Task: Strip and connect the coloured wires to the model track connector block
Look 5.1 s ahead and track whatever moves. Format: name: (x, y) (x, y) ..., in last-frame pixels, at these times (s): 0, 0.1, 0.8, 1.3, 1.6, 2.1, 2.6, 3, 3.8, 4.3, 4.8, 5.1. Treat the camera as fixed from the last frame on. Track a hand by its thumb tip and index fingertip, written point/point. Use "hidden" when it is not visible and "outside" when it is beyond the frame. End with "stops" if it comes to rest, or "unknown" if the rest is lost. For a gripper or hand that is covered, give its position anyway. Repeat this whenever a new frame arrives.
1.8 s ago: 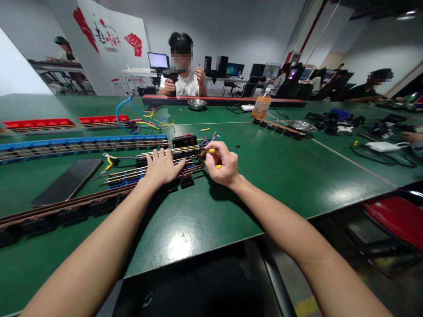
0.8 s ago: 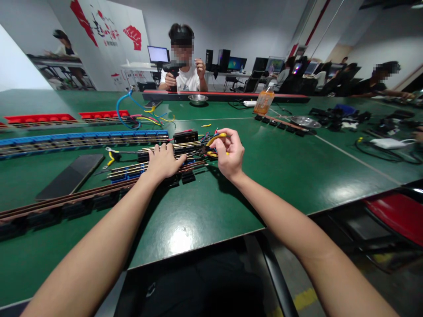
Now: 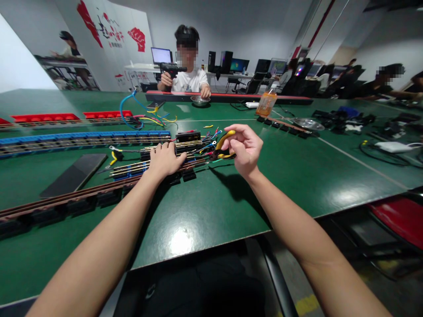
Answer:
right hand: (231, 140)/(227, 131) (231, 141)/(226, 133) (236, 139)/(229, 129) (216, 144)/(214, 140) (211, 149)/(211, 140) (215, 139)/(218, 137) (211, 138)/(222, 138) (211, 141)/(220, 133) (214, 144)/(206, 135) (213, 147)/(205, 139) (214, 158)/(205, 146) (215, 157)/(207, 142)

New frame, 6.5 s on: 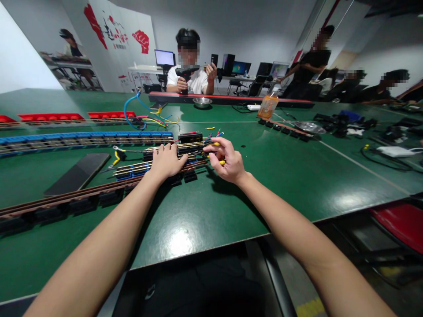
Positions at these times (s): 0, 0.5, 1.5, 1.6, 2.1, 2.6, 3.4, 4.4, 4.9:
yellow-handled pliers: (215, 155) (205, 167) (209, 165) (211, 162) (216, 154) (218, 153) (213, 155) (198, 165) (214, 154)
right hand: (210, 156)/(211, 141) (201, 168)/(187, 166) (208, 165)/(199, 159) (209, 163)/(202, 157) (212, 153)/(212, 147) (212, 156)/(215, 141) (211, 156)/(209, 146) (191, 179)/(185, 175) (213, 150)/(211, 148)

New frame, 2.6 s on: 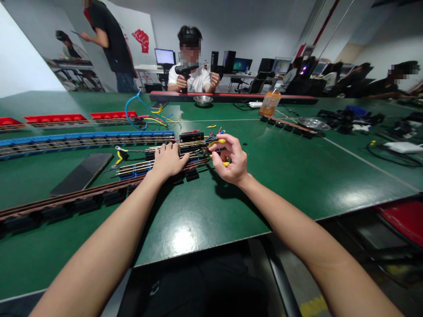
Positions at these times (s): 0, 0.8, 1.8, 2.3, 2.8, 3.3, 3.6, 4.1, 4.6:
yellow-handled pliers: (220, 151) (214, 153) (200, 163) (216, 152) (226, 140) (225, 139) (222, 141) (227, 138) (221, 144)
right hand: (213, 154)/(217, 138) (213, 154)/(211, 144) (193, 177)/(187, 173) (215, 148)/(213, 146) (237, 137)/(237, 125) (225, 137)/(229, 128) (214, 145)/(225, 127) (222, 139)/(225, 126) (217, 143)/(213, 138)

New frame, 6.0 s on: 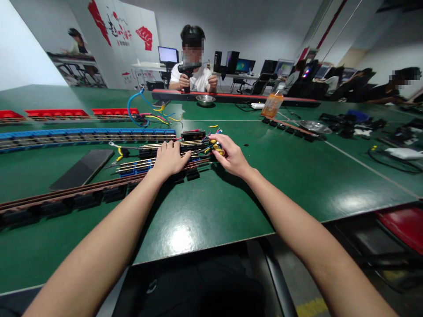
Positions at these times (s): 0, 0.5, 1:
right hand: (215, 151)/(207, 138) (219, 156)/(202, 150) (216, 158)/(201, 150)

